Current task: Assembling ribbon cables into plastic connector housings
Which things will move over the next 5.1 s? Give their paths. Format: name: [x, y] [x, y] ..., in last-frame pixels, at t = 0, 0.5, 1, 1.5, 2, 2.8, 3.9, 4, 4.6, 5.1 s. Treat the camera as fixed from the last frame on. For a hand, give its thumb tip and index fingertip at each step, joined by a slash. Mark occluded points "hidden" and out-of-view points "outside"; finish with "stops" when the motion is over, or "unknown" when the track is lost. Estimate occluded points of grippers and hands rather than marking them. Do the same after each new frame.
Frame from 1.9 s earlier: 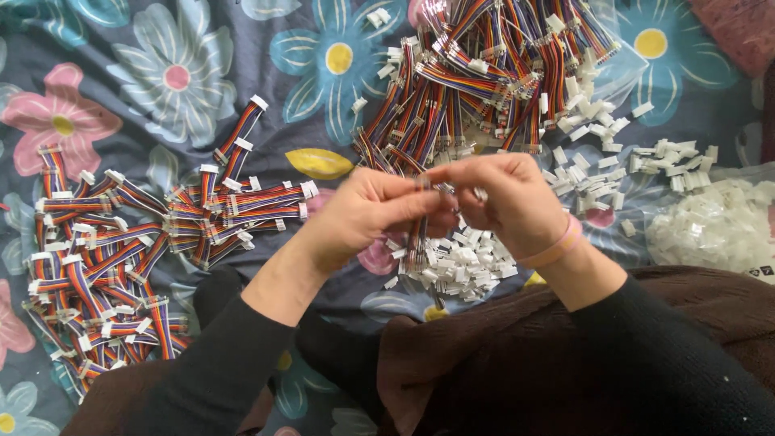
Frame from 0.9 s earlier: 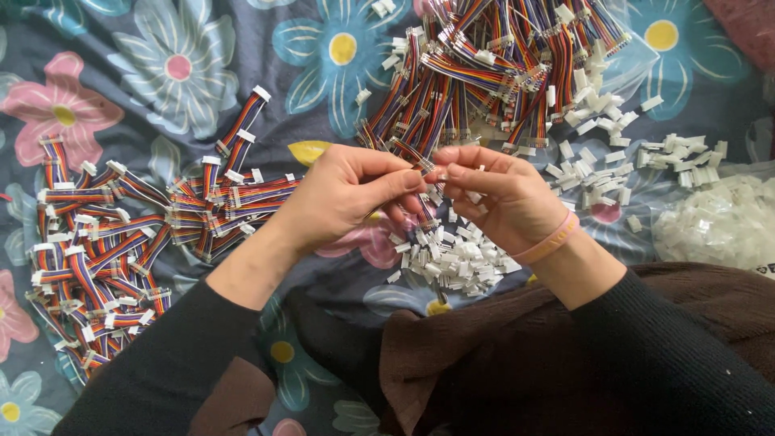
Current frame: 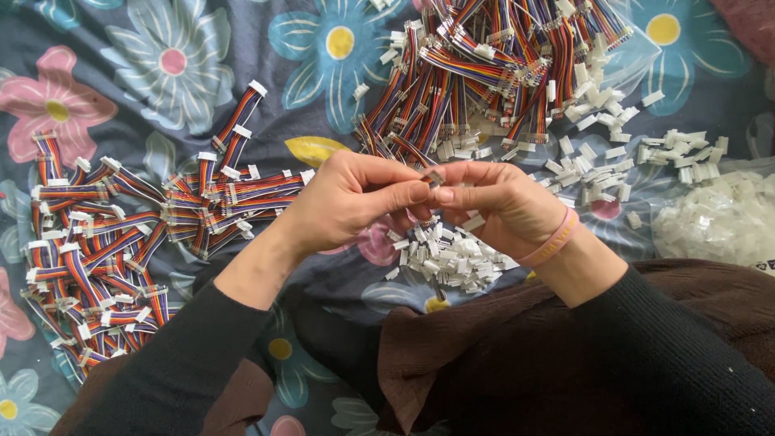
rainbow ribbon cable: [394, 206] [383, 211] [383, 212] [383, 211] [383, 211] [386, 204] hidden hidden [269, 188] [269, 188]
rainbow ribbon cable: hidden hidden hidden hidden hidden hidden [410, 164] [411, 161] [409, 177] [420, 226]
white plastic connector housing: [432, 178] [436, 188] [432, 192] [427, 197] [426, 201] [426, 194] hidden hidden [309, 180] [309, 180]
handful of white connector housings: [472, 218] [478, 209] [475, 211] [468, 188] [466, 188] [468, 187] hidden hidden hidden hidden
left hand: [428, 192]/[437, 196] [419, 211]/[418, 224] [419, 212]/[418, 224] [414, 215]/[416, 220] [409, 214]/[415, 223] [410, 208]/[420, 229] [396, 208]/[397, 217] [415, 196]/[421, 190] [419, 162]/[429, 165] [446, 202]/[455, 202]
right hand: [437, 197]/[428, 177] [448, 192]/[437, 177] [441, 197]/[432, 180] [433, 200]/[430, 186] [426, 205]/[427, 190] [423, 198]/[427, 184] [413, 204]/[416, 205] [415, 203]/[414, 202] [414, 226]/[415, 229] [438, 164]/[424, 171]

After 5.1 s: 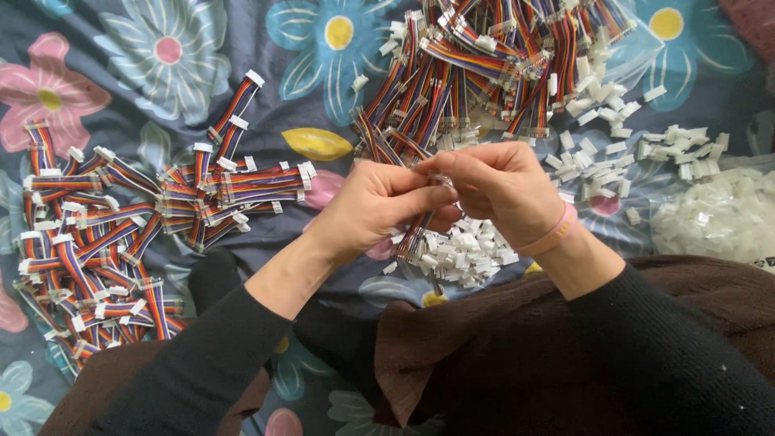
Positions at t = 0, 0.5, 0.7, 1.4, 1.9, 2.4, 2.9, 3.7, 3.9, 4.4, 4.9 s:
rainbow ribbon cable: [419, 220] [417, 205] [412, 201] [397, 203] stops
white plastic connector housing: hidden [459, 166] [449, 171] [435, 185] [439, 186] [438, 188] [436, 188] [431, 196] [431, 188] stops
handful of white connector housings: hidden [474, 188] [472, 195] [472, 221] [480, 208] [477, 209] [481, 209] [474, 191] stops
left hand: [446, 196]/[455, 197] [439, 174]/[442, 188] [432, 174]/[437, 190] [428, 197]/[435, 211] [430, 214]/[431, 226] [426, 216]/[425, 229] [424, 213]/[424, 222] [416, 209]/[421, 223] [427, 197]/[428, 219] [416, 198]/[414, 216] [414, 204]/[417, 231]
right hand: [439, 157]/[424, 165] [472, 156]/[427, 136] [452, 176]/[431, 155] [439, 202]/[428, 186] [446, 189]/[438, 182] [446, 196]/[440, 185] [444, 191]/[438, 181] [422, 207]/[426, 191] [432, 199]/[434, 186] stops

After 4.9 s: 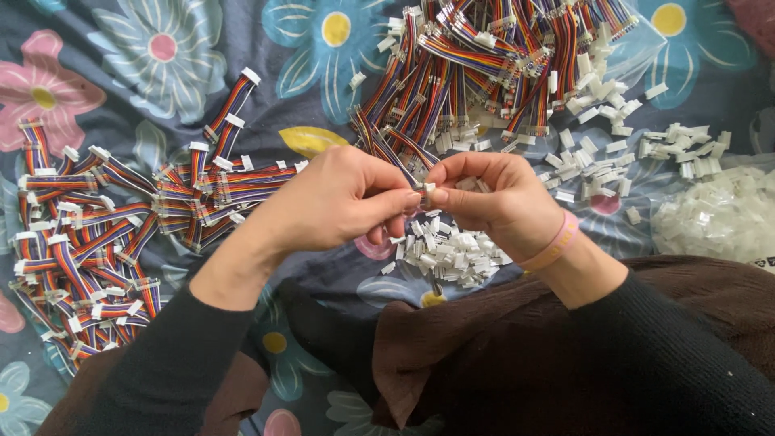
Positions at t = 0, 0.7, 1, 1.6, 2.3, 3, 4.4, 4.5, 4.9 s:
rainbow ribbon cable: [385, 203] [314, 187] [245, 147] stops
rainbow ribbon cable: [412, 145] [412, 145] [412, 145] [414, 116] [402, 135] [418, 219] [400, 208] [396, 207] [385, 206]
white plastic connector housing: [429, 190] [354, 189] [286, 143] stops
handful of white connector housings: [472, 185] hidden hidden hidden hidden hidden [471, 212] [471, 217] [477, 213]
left hand: [408, 204]/[412, 231] [332, 189]/[320, 200] [381, 198]/[372, 197] [437, 157]/[452, 155] [422, 153]/[437, 158] [446, 196]/[460, 197] [430, 201]/[438, 202] [430, 206]/[439, 206] [417, 209]/[423, 217]
right hand: [430, 197]/[432, 186] [436, 171]/[437, 174] [435, 181]/[448, 170] [432, 172]/[417, 173] [430, 190]/[421, 196] [440, 163]/[427, 169] [440, 189]/[426, 176] [439, 197]/[427, 186] [446, 194]/[432, 185]

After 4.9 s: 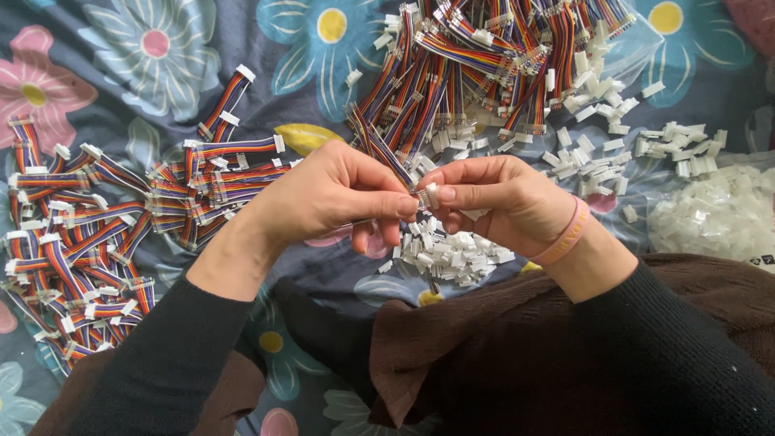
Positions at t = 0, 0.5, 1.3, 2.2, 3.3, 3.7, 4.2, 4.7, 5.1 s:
rainbow ribbon cable: [380, 208] [382, 209] [381, 211] [381, 213] [381, 208] [379, 199] [378, 202] [318, 191] hidden
rainbow ribbon cable: [378, 143] [378, 143] [378, 143] [378, 143] [378, 143] [378, 143] [378, 143] [378, 143] [372, 162]
white plastic connector housing: [430, 193] [430, 195] [428, 195] [426, 198] [425, 196] [427, 187] [425, 188] [359, 191] hidden
handful of white connector housings: [473, 214] [475, 215] hidden hidden [469, 192] [470, 184] [469, 188] hidden hidden
left hand: [413, 211]/[418, 219] [418, 217]/[420, 222] [412, 217]/[418, 224] [414, 217]/[414, 226] [414, 211]/[422, 221] [414, 200]/[418, 222] [411, 192]/[406, 221] [342, 192]/[334, 209] [391, 186]/[392, 176]
right hand: [441, 196]/[428, 186] [440, 199]/[428, 187] [436, 202]/[427, 186] [434, 204]/[424, 190] [420, 208]/[422, 195] [423, 195]/[426, 183] [418, 194]/[421, 183] [429, 173]/[422, 173] [425, 180]/[421, 168]

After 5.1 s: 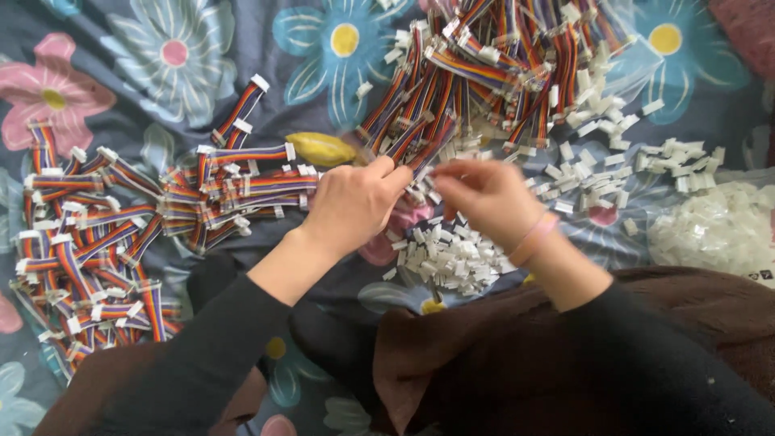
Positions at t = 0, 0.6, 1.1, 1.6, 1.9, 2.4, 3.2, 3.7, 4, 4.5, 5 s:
rainbow ribbon cable: [385, 170] [391, 182] [392, 181] [418, 144] [411, 146] [417, 191] [416, 198] [403, 210] [406, 225] [387, 218] [388, 214]
white plastic connector housing: hidden hidden hidden hidden hidden hidden [454, 183] [440, 186] [434, 199] stops
handful of white connector housings: hidden hidden hidden hidden hidden hidden [458, 197] [464, 213] stops
left hand: [398, 194]/[400, 184] [391, 195]/[386, 175] [391, 200]/[382, 182] [412, 184]/[419, 176] [437, 181]/[449, 171] [421, 161]/[438, 161] [436, 180]/[436, 191] [438, 200]/[444, 213] [443, 228]/[448, 236] [423, 214]/[424, 226] [421, 213]/[423, 228]
right hand: [433, 189]/[428, 177] [425, 196]/[425, 197] [426, 192]/[421, 195] [428, 186]/[425, 197] [426, 191]/[426, 197] [450, 162]/[439, 161] [458, 185]/[436, 162] [444, 187]/[437, 181] [440, 204]/[427, 195] [446, 200]/[437, 188] [448, 197]/[436, 184]

